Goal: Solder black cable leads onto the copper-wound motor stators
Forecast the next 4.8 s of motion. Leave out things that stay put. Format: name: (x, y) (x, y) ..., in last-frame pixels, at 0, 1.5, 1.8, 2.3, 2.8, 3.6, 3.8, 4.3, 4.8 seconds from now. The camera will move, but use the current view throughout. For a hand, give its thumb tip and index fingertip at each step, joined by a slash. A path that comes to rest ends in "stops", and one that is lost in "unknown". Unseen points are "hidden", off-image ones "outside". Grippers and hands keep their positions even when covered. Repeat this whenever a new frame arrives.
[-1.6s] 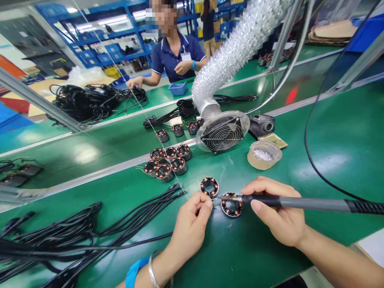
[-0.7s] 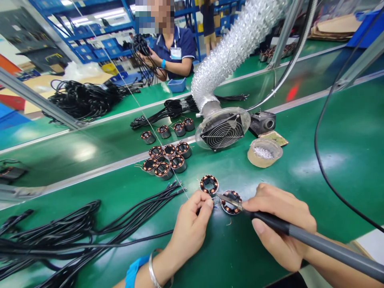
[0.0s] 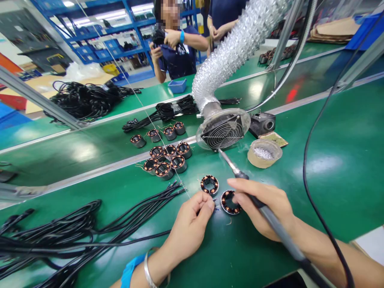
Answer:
soldering iron: (270, 218) (255, 219) (288, 228) (309, 218) (307, 243) (284, 230) (251, 228) (256, 236) (269, 234)
black power cable: (132, 241) (134, 250) (134, 250) (136, 248) (136, 248) (136, 248) (133, 249) (132, 249) (130, 252)
left hand: (214, 199)/(210, 213) (215, 199)/(214, 212) (216, 200)/(217, 213) (214, 201)/(217, 213) (216, 201)/(218, 214) (217, 201)/(218, 214) (215, 203)/(215, 222) (220, 205)/(216, 223) (222, 204)/(217, 219)
right hand: (239, 195)/(228, 185) (231, 199)/(223, 198) (253, 207)/(241, 191) (264, 211)/(252, 205) (265, 229)/(248, 222) (251, 205)/(244, 196) (228, 209)/(216, 210) (237, 216)/(222, 218) (238, 224)/(232, 220)

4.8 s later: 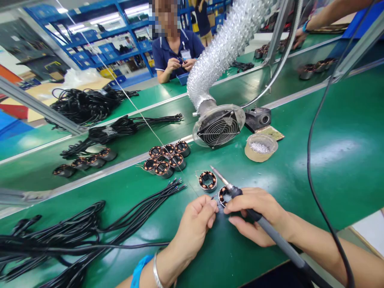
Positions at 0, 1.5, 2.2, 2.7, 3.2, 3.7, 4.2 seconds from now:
soldering iron: (263, 222) (304, 229) (312, 253) (292, 182) (247, 205) (237, 200) (245, 218)
black power cable: (132, 246) (137, 242) (138, 241) (136, 242) (131, 242) (135, 235) (130, 248)
left hand: (219, 197)/(216, 213) (220, 198)/(213, 213) (220, 199)/(213, 213) (220, 199)/(216, 213) (213, 202)/(210, 212) (215, 199)/(218, 208) (220, 227)/(222, 219)
right hand: (234, 215)/(228, 211) (265, 224)/(249, 217) (276, 232)/(261, 221) (273, 168)/(268, 156) (230, 200)/(224, 199) (219, 198)/(213, 195) (227, 209)/(219, 207)

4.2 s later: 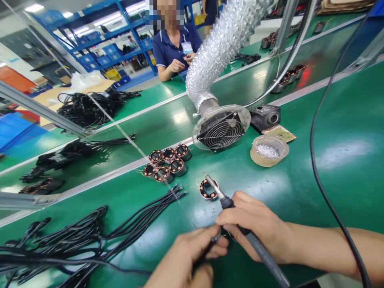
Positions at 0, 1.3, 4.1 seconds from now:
soldering iron: (251, 238) (241, 217) hidden
copper-wound motor stator: (209, 189) (225, 211) hidden
left hand: (222, 245)/(224, 235) (211, 206)/(205, 213) (132, 237)/(133, 237)
right hand: (231, 225)/(221, 223) (230, 221)/(215, 205) unknown

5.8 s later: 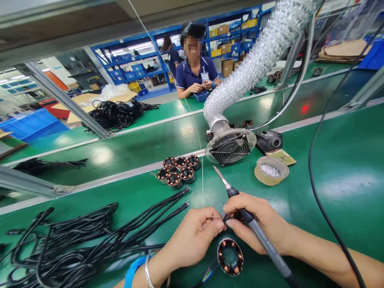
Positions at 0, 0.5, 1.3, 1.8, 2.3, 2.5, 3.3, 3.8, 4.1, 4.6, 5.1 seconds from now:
soldering iron: (253, 226) (245, 221) (238, 236) (238, 228) (247, 225) (245, 224) (280, 194) (278, 204) (278, 214) (282, 210) (250, 219)
copper-wound motor stator: (237, 214) (232, 212) (234, 209) hidden hidden hidden (235, 207) stops
black power cable: (153, 246) (155, 232) (153, 241) (153, 229) (153, 230) (155, 232) (160, 232) (161, 230) (162, 230) (162, 230) (159, 230)
left hand: (225, 221)/(219, 234) (214, 215)/(217, 231) (209, 204)/(211, 218) (216, 216)/(217, 224) (219, 210)/(214, 224) (219, 207)/(213, 219) (214, 206)/(213, 219) stops
right hand: (234, 219)/(226, 214) (222, 216)/(218, 205) (218, 220)/(216, 215) (219, 211)/(212, 212) (224, 211)/(215, 208) (226, 210)/(215, 204) (247, 197)/(243, 195) (248, 206)/(239, 204) (251, 212)/(238, 208) (253, 208)/(241, 203) (227, 203)/(219, 205)

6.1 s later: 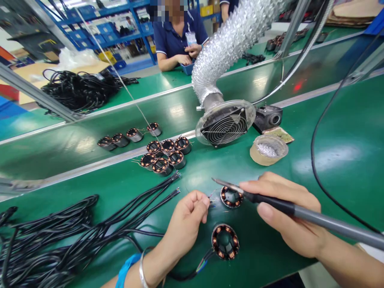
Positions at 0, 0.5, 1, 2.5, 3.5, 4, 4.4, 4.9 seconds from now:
soldering iron: (297, 211) (293, 202) (296, 234) (249, 226) (257, 222) (263, 219) (306, 218) (305, 223)
black power cable: (143, 233) (144, 232) (145, 235) (143, 233) (142, 240) (145, 239) stops
left hand: (210, 196)/(206, 210) (209, 197)/(207, 210) (210, 198)/(209, 209) (212, 201)/(209, 219) (218, 200)/(215, 214) (215, 195)/(213, 209) (213, 197)/(213, 210) (213, 198)/(213, 212)
right hand: (257, 202)/(242, 186) (253, 198)/(245, 196) (256, 222)/(241, 217) (222, 206)/(211, 206) (231, 207)/(221, 199) (234, 201)/(225, 195) (264, 212)/(249, 203) (262, 216)/(249, 210)

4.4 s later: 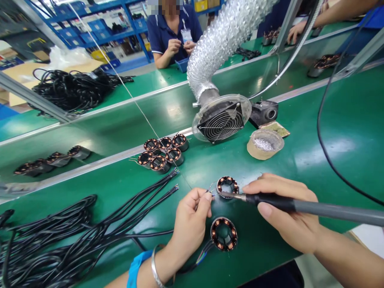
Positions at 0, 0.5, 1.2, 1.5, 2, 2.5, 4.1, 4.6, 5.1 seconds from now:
soldering iron: (300, 206) (298, 211) (304, 234) (321, 214) (275, 205) (242, 196) hidden hidden (190, 161)
copper-wound motor stator: (224, 234) (224, 234) (224, 234) (224, 234) (224, 234) (224, 234) hidden hidden (164, 191)
copper-wound motor stator: (227, 188) (227, 188) (227, 188) (227, 188) (227, 188) (224, 186) hidden hidden (164, 160)
black power cable: (137, 242) (137, 242) (137, 242) (137, 242) (137, 242) (137, 242) (66, 275) (79, 261) hidden
black power cable: (144, 235) (145, 235) (146, 234) (146, 234) (144, 234) (139, 217) (81, 254) (97, 238) hidden
left hand: (211, 192)/(211, 205) (211, 193)/(211, 206) (212, 194)/(212, 207) (212, 194)/(212, 207) (212, 193)/(212, 206) (208, 193)/(208, 200) outside/(55, 273) (68, 273)/(75, 262) unknown
right hand: (260, 203)/(245, 195) (258, 207)/(245, 202) (268, 218)/(250, 211) (278, 192)/(269, 182) (245, 185)/(239, 182) (220, 191)/(214, 192) unknown

